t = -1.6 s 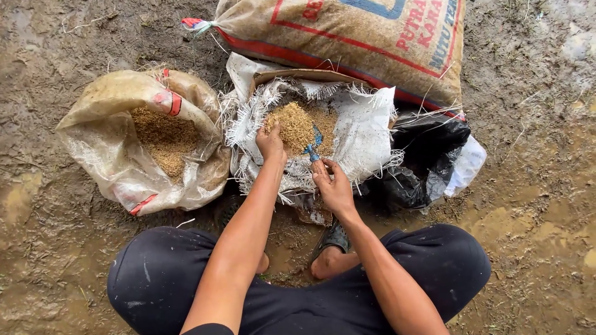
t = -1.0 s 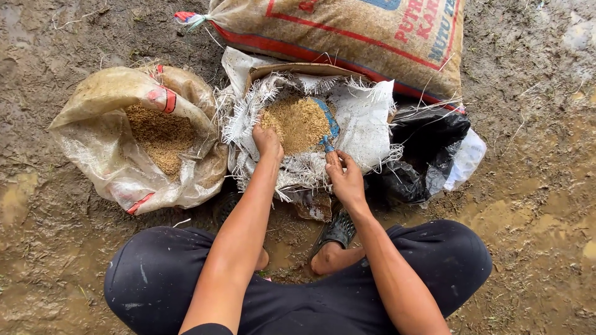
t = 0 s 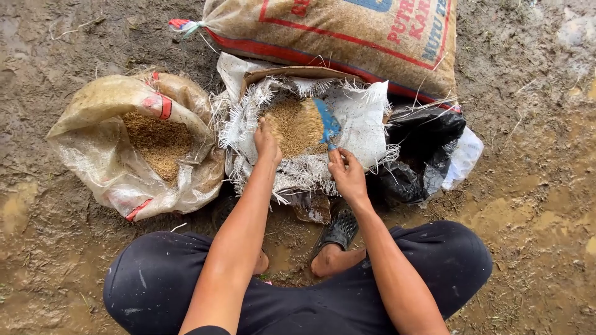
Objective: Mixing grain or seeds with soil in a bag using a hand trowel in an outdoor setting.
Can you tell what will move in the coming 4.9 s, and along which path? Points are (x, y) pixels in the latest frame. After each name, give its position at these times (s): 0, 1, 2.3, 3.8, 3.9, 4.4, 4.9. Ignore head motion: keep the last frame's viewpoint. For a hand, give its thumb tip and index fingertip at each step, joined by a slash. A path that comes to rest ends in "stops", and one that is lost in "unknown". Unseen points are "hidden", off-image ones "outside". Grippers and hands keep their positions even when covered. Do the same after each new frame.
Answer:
blue hand trowel: (330, 136) (237, 144) (163, 128) (166, 154) (164, 154) (199, 113) (320, 124)
left hand: (263, 123)/(268, 119) (170, 137)/(168, 139) (163, 151)/(137, 143) (124, 135)/(124, 134) (119, 135)/(117, 132) (140, 55)/(139, 51) (282, 76)/(280, 74)
right hand: (329, 164)/(339, 150) (259, 183)/(266, 155) (183, 151)/(177, 136) (176, 185)/(181, 163) (176, 188)/(180, 165) (203, 162)/(214, 128) (311, 168)/(322, 141)

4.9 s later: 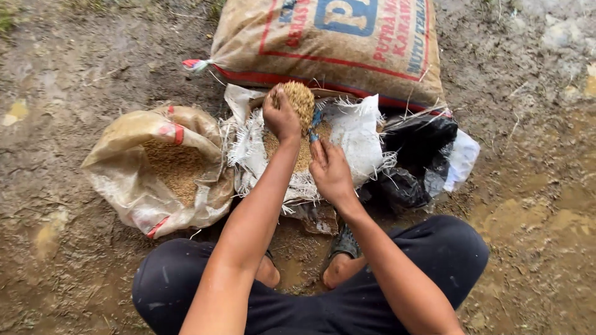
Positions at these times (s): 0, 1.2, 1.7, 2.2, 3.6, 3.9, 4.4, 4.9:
blue hand trowel: (314, 128) (326, 143) (316, 141) (322, 133) (316, 139) (314, 143) (325, 135) (324, 147)
pile of golden grain: (300, 149) (306, 138) (300, 139) (302, 140) (297, 148) stops
left hand: (279, 92)/(277, 92) (286, 128)/(282, 127) (280, 126)/(269, 118) (290, 125)/(285, 120) (267, 116)/(283, 123) (271, 113)/(281, 123) (306, 128)/(297, 118) (324, 183)/(314, 190)
right hand: (308, 167)/(318, 144) (326, 174)/(337, 158) (318, 174)/(328, 158) (324, 170)/(333, 153) (321, 174)/(328, 159) (321, 176)/(329, 160) (343, 151)/(341, 145) (348, 158)/(341, 148)

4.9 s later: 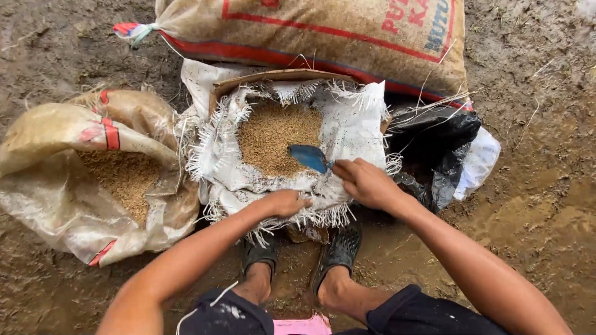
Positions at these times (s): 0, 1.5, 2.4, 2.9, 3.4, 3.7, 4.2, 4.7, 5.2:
blue hand trowel: (315, 161) (305, 126) (322, 150) (327, 144) (328, 145) (320, 142) (304, 133) (315, 142) (317, 138)
pile of golden grain: (277, 138) (291, 149) (287, 133) (282, 133) (280, 130) (282, 124) (283, 134) stops
left hand: (314, 200)/(300, 203) (289, 116)/(274, 109) (286, 144)/(263, 137) (313, 162)/(309, 168) (316, 151)/(318, 147) (290, 154)/(285, 150) (274, 107)/(267, 114) (279, 122)/(260, 120) (276, 119)/(260, 117)
right hand: (346, 180)/(337, 162) (315, 160)/(320, 140) (330, 173)/(338, 168) (339, 179)/(341, 161) (337, 181)/(343, 162) (326, 175)/(330, 153) (310, 168)/(315, 148) (321, 178)/(327, 157) (323, 177)/(328, 156)

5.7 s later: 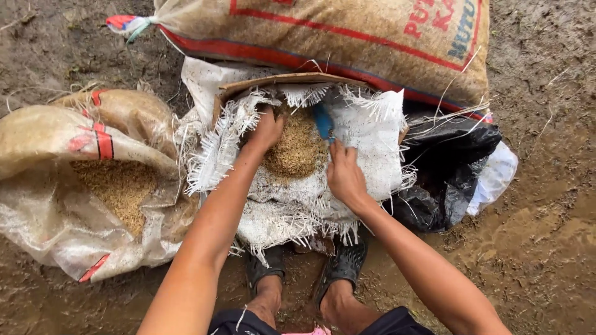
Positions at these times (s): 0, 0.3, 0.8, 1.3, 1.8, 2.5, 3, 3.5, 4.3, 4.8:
blue hand trowel: (326, 128) (320, 129) (316, 143) (318, 153) (315, 165) (311, 164) (308, 141) (309, 154) (335, 134) (330, 140)
pile of golden grain: (295, 146) (295, 150) (292, 150) (292, 145) (286, 131) (289, 135) (293, 153) (291, 146) (297, 134) (299, 140)
left hand: (290, 123)/(279, 118) (300, 112)/(293, 123) (284, 111)/(277, 112) (276, 119)/(283, 126) (300, 154)/(271, 139) (285, 142)/(280, 139) (291, 116)/(279, 114) (286, 131)/(287, 126) (280, 134)/(265, 127) (280, 121)/(283, 123)
right hand: (332, 164)/(338, 142) (331, 164)/(332, 140) (329, 181)/(332, 156) (329, 197)/(335, 174) (321, 211)/(328, 184) (324, 208)/(328, 181) (321, 179)/(323, 154) (323, 196)/(326, 169) (337, 176)/(347, 155) (336, 189)/(345, 163)

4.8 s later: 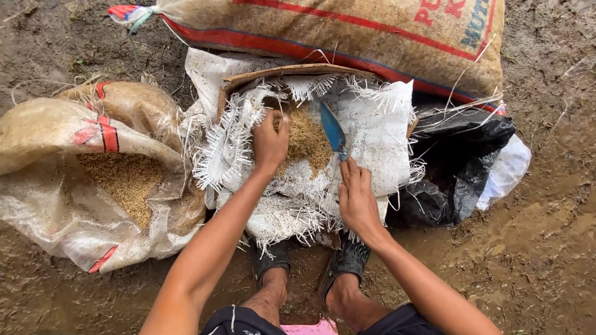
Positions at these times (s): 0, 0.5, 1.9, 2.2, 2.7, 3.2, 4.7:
blue hand trowel: (335, 136) (318, 144) (335, 133) (317, 121) (324, 121) (332, 135) (335, 141)
left hand: (284, 118)/(287, 119) (287, 112)/(295, 120) (275, 116)/(279, 126) (297, 103)/(293, 112) (301, 107)/(290, 107) (280, 113)/(277, 116) (283, 137)/(272, 118)
right hand: (342, 186)/(351, 160) (327, 191)/(333, 167) (343, 177)/(351, 154) (328, 167)/(332, 141) (331, 162)/(337, 138) (346, 184)/(351, 158) (343, 185)/(349, 165)

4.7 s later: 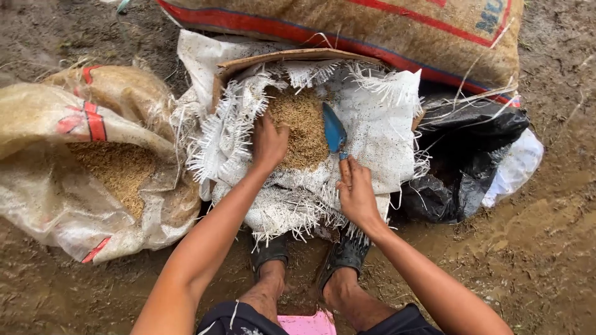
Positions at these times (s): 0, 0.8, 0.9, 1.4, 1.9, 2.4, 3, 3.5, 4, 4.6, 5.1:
blue hand trowel: (336, 136) (331, 138) (331, 138) (341, 135) (329, 171) (337, 110) (321, 118) (313, 123) (324, 133) (323, 136) (340, 141)
pile of golden grain: (301, 128) (288, 126) (288, 122) (293, 119) (299, 118) (302, 127) (304, 133) (302, 131) (299, 140) (300, 136) (298, 127)
left hand: (281, 130)/(271, 110) (314, 171)/(307, 172) (319, 156)/(309, 155) (294, 152)/(289, 152) (278, 120)/(274, 117) (293, 94)/(278, 99) (297, 98)/(291, 100) (287, 116)/(274, 115) (294, 104)/(287, 102) (295, 101)/(293, 99) (293, 133)/(267, 116)
right hand: (343, 183)/(350, 161) (344, 191)/(353, 165) (344, 193)/(352, 168) (347, 191)/(357, 165) (361, 211)/(354, 186) (346, 158)/(344, 127) (337, 163)/(332, 135) (342, 166)/(330, 142) (338, 177)/(340, 152) (330, 183)/(337, 160) (342, 192)/(352, 167)

